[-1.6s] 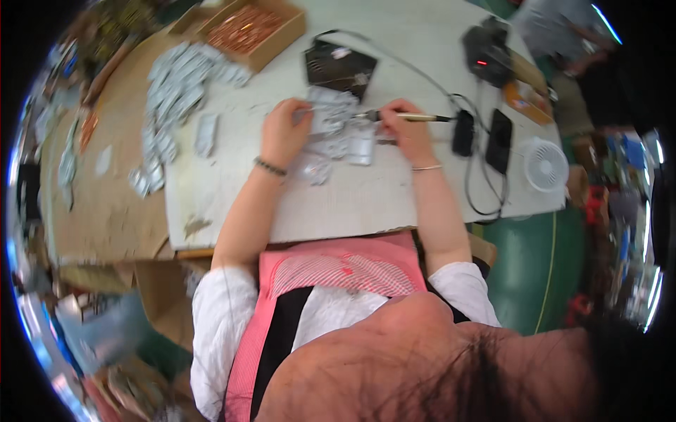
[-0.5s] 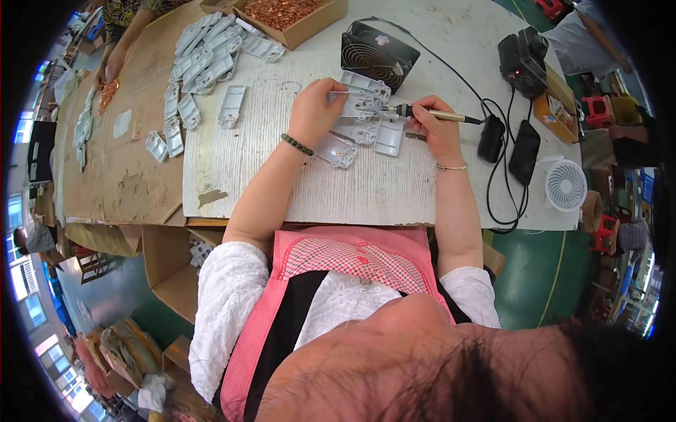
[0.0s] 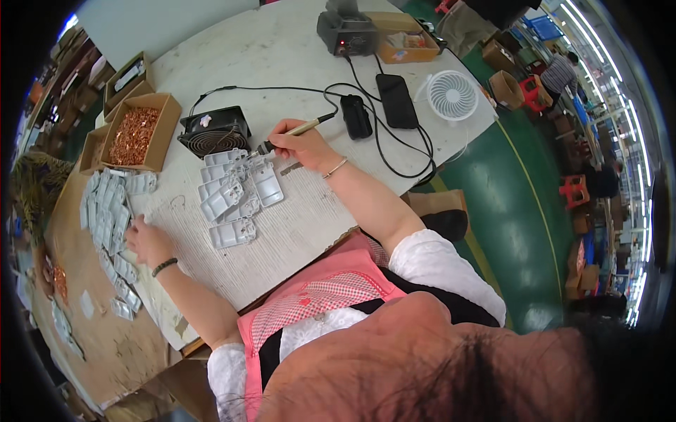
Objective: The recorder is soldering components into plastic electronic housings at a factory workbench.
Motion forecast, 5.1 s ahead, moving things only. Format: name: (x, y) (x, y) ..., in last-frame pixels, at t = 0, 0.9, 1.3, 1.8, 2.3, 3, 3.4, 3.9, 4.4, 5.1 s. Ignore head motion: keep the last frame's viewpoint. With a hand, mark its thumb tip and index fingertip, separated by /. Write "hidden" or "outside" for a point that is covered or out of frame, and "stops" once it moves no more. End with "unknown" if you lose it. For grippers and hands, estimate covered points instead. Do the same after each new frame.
soldering iron: (287, 135) (289, 133) (283, 137) (270, 150) (271, 151) (282, 134) (286, 121) stops
bunch of white plastic housings: (231, 213) (231, 213) (231, 213) (231, 213) (231, 213) (231, 213) (234, 214) (230, 211) (202, 244) (223, 378)
white plastic housing: (150, 233) (154, 218) (216, 184) (217, 186) (218, 185) (216, 195) hidden hidden hidden hidden
left hand: (150, 227)/(139, 214) (144, 228)/(135, 209) (198, 191)/(195, 187) (203, 189)/(199, 186) (205, 188)/(200, 186) (211, 192)/(197, 182) (235, 230)/(239, 170) (235, 224)/(236, 184) (213, 251)/(201, 222) (173, 358)/(153, 352)
right hand: (273, 139)/(274, 141) (274, 136)/(275, 139) (278, 135)/(277, 137) (270, 152)/(266, 149) (269, 155)/(266, 150) (277, 135)/(273, 134) (296, 111)/(286, 112) (293, 110)/(286, 109) stops

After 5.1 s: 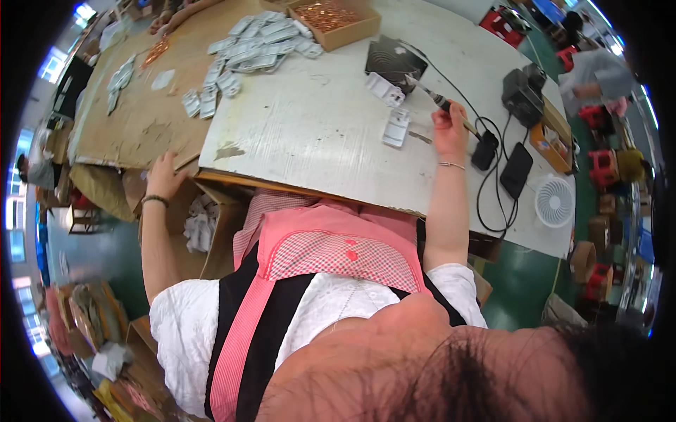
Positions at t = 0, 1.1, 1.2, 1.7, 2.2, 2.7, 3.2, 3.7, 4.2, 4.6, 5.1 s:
soldering iron: (447, 107) (450, 114) (445, 114) (437, 126) (441, 125) (430, 125) (420, 112) stops
white plastic housing: (384, 90) (193, 197) hidden hidden hidden hidden hidden hidden hidden hidden hidden
pile of white plastic housings: (261, 43) (261, 43) (261, 43) (267, 40) (271, 61) stops
left hand: (183, 175)/(175, 155) (184, 199)/(174, 188) (176, 196)/(162, 184) (294, 50)/(282, 24) (300, 68)/(293, 49) (302, 90)/(306, 76) (339, 130)/(344, 119) (316, 75)/(319, 69) (340, 143)/(351, 136) (365, 155)/(377, 147) (374, 138)/(375, 137)
right hand: (454, 107)/(450, 105) (458, 114)/(455, 112) (453, 113)/(447, 111) (443, 120)/(439, 120) (445, 120)/(440, 119) (431, 119)/(427, 120) (369, 111)/(376, 114) (278, 147)/(287, 141) (222, 174)/(259, 165) (251, 169)/(273, 159) (259, 163)/(288, 153)

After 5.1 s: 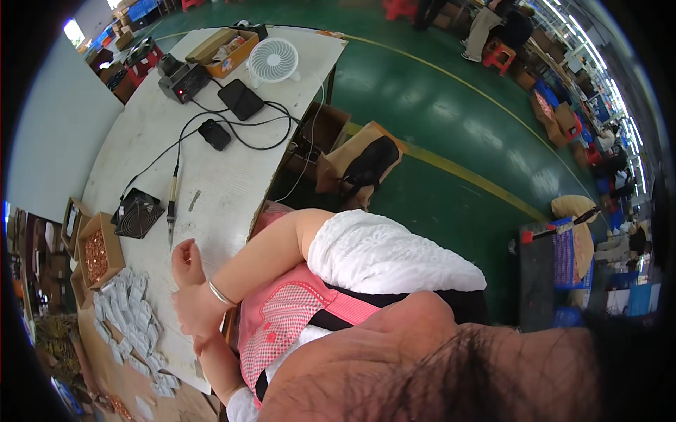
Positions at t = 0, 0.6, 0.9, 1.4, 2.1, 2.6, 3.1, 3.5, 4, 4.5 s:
soldering iron: (172, 203) (172, 203) (175, 200) (179, 194) (185, 187) (176, 209) (175, 200) (178, 192) stops
white plastic housing: hidden hidden hidden hidden hidden (136, 287) (136, 287) (143, 273) (150, 251) (152, 250)
left hand: (192, 245)/(192, 243) (197, 209)/(189, 204) (191, 191)/(182, 185) (179, 186)/(176, 187) (183, 203)/(177, 187) (153, 301)/(147, 297) (157, 288)/(151, 284) (160, 283)/(155, 279) (169, 258)/(164, 259) (170, 257)/(165, 259)
right hand: (199, 351)/(196, 324) (225, 222)/(219, 221) (240, 237)/(235, 235) (207, 203)/(204, 202) (179, 202)/(179, 205) (169, 193)/(170, 207) (168, 192)/(170, 197) (170, 188)/(175, 192) (171, 194)/(177, 197) (171, 198)/(177, 200)

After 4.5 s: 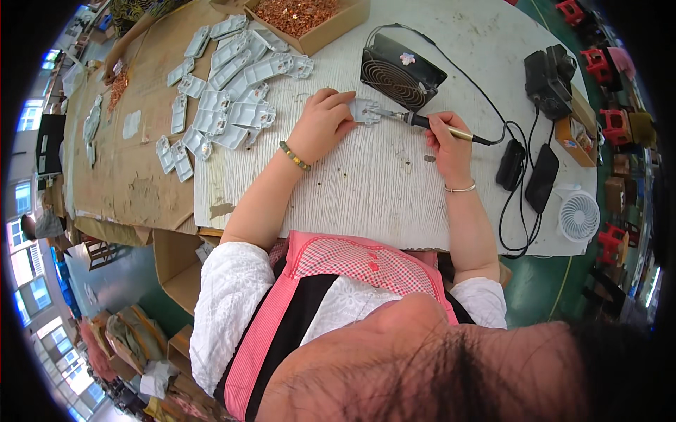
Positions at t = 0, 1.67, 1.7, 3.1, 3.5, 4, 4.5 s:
white plastic housing: (360, 111) (358, 112) (358, 112) (353, 140) stops
white plastic housing: hidden hidden hidden (261, 112) (261, 112) (261, 112) (352, 112)
left hand: (351, 126)/(346, 119) (353, 125)/(347, 121) (352, 125)/(347, 121) (250, 103)/(218, 96) (274, 95)/(243, 75) (285, 75)/(283, 58) (337, 99)/(333, 97)
right hand: (433, 118)/(430, 123) (433, 118)/(429, 121) (433, 118)/(429, 121) (454, 115)/(437, 116) (448, 117)/(437, 117) (447, 115)/(435, 113) (441, 117)/(431, 116)

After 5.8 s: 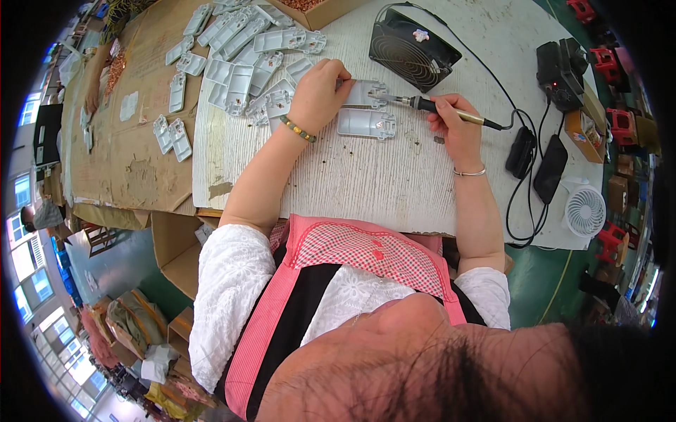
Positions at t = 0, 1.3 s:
soldering iron: (439, 109) (455, 105)
white plastic housing: (299, 69) (315, 82)
left hand: (350, 83)/(344, 80) (303, 69)/(307, 64)
right hand: (441, 101)/(433, 103) (459, 98)/(449, 96)

